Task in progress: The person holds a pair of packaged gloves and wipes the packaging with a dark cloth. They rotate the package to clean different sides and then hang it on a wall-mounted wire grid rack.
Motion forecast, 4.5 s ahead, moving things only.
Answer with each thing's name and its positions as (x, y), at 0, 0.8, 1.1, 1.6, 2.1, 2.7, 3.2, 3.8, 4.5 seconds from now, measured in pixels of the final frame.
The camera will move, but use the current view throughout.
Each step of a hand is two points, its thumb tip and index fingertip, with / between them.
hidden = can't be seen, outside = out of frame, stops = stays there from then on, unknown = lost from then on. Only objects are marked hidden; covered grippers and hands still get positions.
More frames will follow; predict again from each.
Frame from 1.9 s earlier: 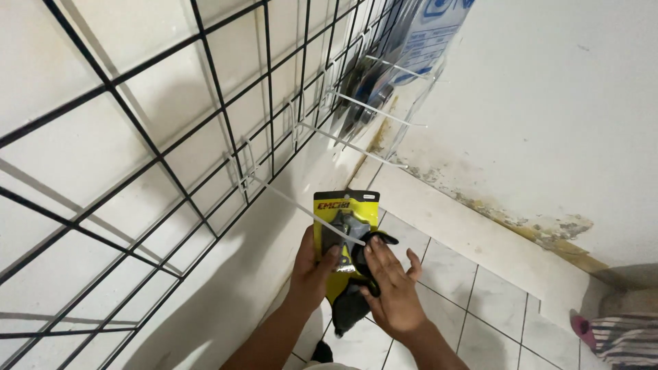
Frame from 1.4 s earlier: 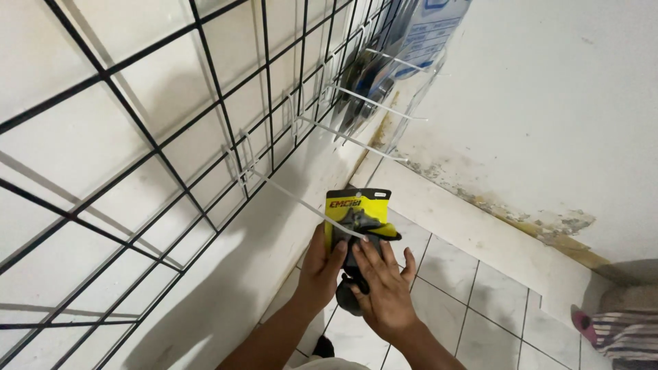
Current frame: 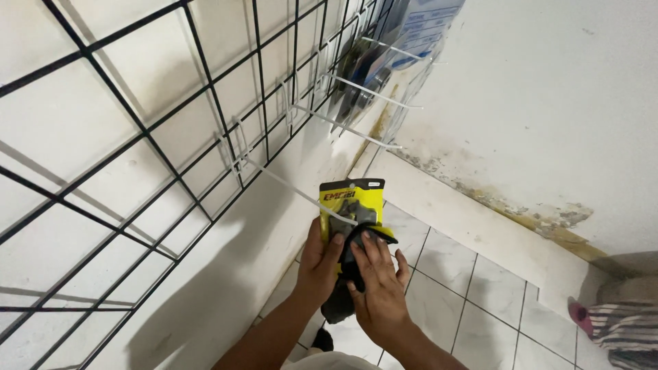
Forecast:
yellow and black blister package: (351, 218) (353, 219) (354, 219) (358, 221) (357, 221) (355, 221) (358, 225) (367, 232) (356, 226)
dark gray cloth: (352, 269) (352, 270) (352, 271) (361, 261) (359, 265) (356, 268) (358, 266) (367, 268) (359, 270)
left hand: (340, 241)/(339, 215) (342, 243)/(341, 217) (342, 243)/(338, 219) (347, 250)/(345, 223) (346, 247)/(344, 218) (344, 246)/(342, 221) (343, 249)/(345, 228) (353, 256)/(357, 231) (342, 250)/(343, 227)
right hand: (353, 287)/(355, 247) (356, 283)/(356, 245) (355, 280)/(357, 246) (358, 268)/(363, 230) (357, 272)/(361, 233) (357, 283)/(359, 246) (356, 277)/(362, 239) (365, 272)/(361, 230) (359, 268)/(366, 228)

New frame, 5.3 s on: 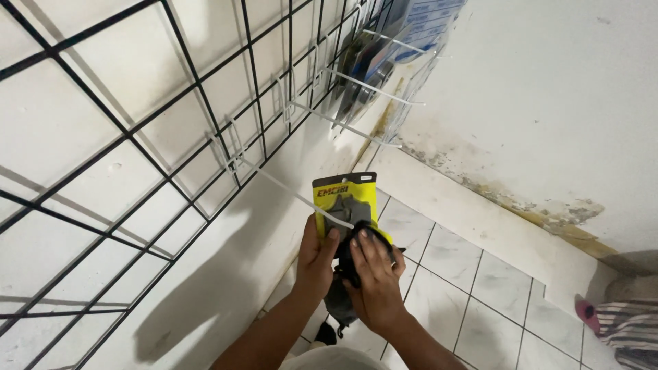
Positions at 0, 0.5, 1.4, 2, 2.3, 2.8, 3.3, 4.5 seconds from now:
dark gray cloth: (353, 272) (362, 252) (360, 260) (344, 273) (360, 266) (351, 278) stops
left hand: (335, 235)/(336, 213) (332, 236)/(342, 223) (322, 243)/(349, 230) (309, 238)/(336, 233) (321, 248)/(347, 235) (306, 227)/(335, 217) (312, 226)/(342, 214) (324, 230)/(355, 231)
right hand: (348, 283)/(352, 243) (354, 261)/(364, 220) (345, 273)/(346, 233) (330, 303)/(327, 262) (358, 270)/(357, 228) (353, 289)/(344, 258) (353, 289)/(350, 256) (352, 298)/(344, 261)

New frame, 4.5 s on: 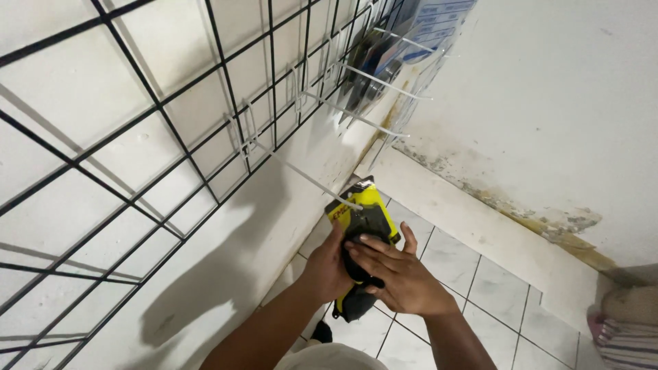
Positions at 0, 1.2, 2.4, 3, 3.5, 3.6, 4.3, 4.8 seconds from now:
yellow and black blister package: (363, 216) (350, 204) (359, 213) (361, 216) (364, 220) (363, 221) (368, 223) (372, 227)
dark gray cloth: (361, 270) (364, 270) (358, 265) (358, 268) (354, 276) (361, 269) (356, 275) (353, 282)
left hand: (334, 224)/(364, 226) (320, 218)/(352, 204) (328, 227)/(354, 227) (318, 230)/(357, 228) (319, 230)/(354, 227) (321, 230)/(368, 227) (323, 234)/(358, 228) (332, 236)/(359, 228)
right hand: (361, 290)/(353, 253) (361, 282)/(360, 238) (353, 282)/(348, 242) (350, 276)/(345, 234) (352, 282)/(337, 253) (355, 265)/(346, 230) (349, 274)/(337, 236) (348, 274)/(338, 236)

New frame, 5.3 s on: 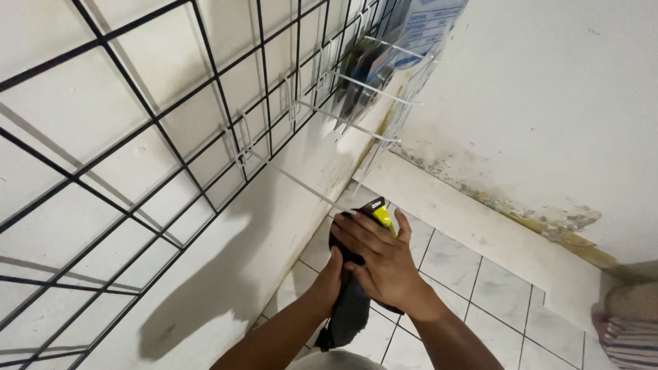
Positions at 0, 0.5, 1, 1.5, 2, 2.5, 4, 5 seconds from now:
yellow and black blister package: (369, 229) (366, 232) (361, 224) (356, 229) (337, 211) (346, 210) (365, 225) (384, 217)
dark gray cloth: (353, 282) (358, 270) (346, 275) (355, 267) (350, 265) (356, 263) (369, 254) (403, 257)
left hand: (332, 249)/(366, 248) (331, 247)/(366, 255) (321, 238)/(349, 233) (325, 242)/(349, 243) (300, 220)/(330, 204) (308, 217)/(340, 208) (333, 243)/(359, 236) (385, 245)/(387, 238)
right hand: (347, 265)/(334, 228) (351, 255)/(349, 216) (342, 268)/(336, 235) (353, 254)/(354, 213) (352, 268)/(355, 230) (336, 280)/(334, 245) (354, 261)/(348, 220) (414, 228)/(405, 218)

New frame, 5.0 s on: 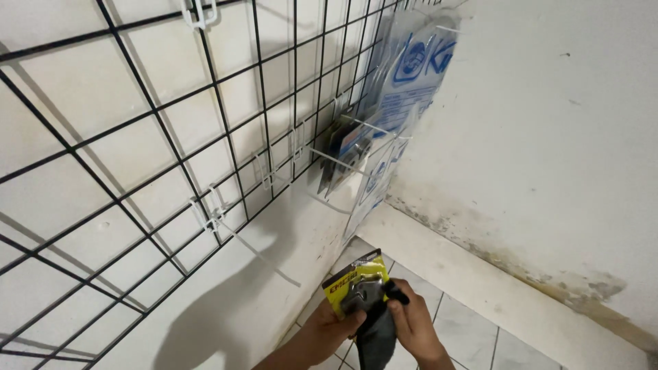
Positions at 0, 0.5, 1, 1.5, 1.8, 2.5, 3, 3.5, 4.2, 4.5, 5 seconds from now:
yellow and black blister package: (359, 286) (378, 274) (401, 248) (445, 214) (463, 182) (550, 27) outside outside outside outside outside
dark gray cloth: (378, 331) (394, 312) (427, 308) (431, 294) (441, 263) (506, 129) (525, 77) (526, 73) (528, 46) (502, 61) (492, 54)
left hand: (360, 318)/(363, 309) (379, 302)/(373, 272) (400, 275)/(396, 242) (446, 244)/(424, 185) (462, 218)/(437, 167) (544, 70)/(522, 17) (579, 12)/outside (571, 5)/outside outside outside outside
right hand: (388, 299)/(382, 286) (410, 291)/(404, 274) (417, 277)/(404, 267) (452, 241)/(442, 228) (469, 208)/(459, 196) (548, 58)/(536, 45) outside outside outside outside outside

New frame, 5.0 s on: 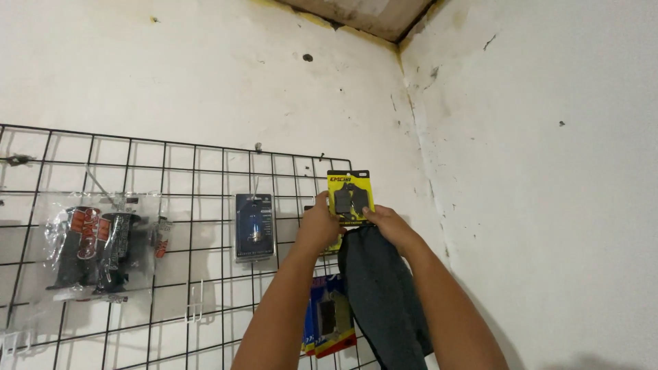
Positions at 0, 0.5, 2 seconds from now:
yellow and black blister package: (351, 197) (354, 182) (347, 141)
dark gray cloth: (382, 298) (387, 278) (376, 217)
left hand: (337, 217)/(324, 194) (345, 200)/(329, 181) (342, 156)/(327, 137)
right hand: (364, 208)/(361, 218) (369, 191)/(366, 200) (356, 155)/(352, 161)

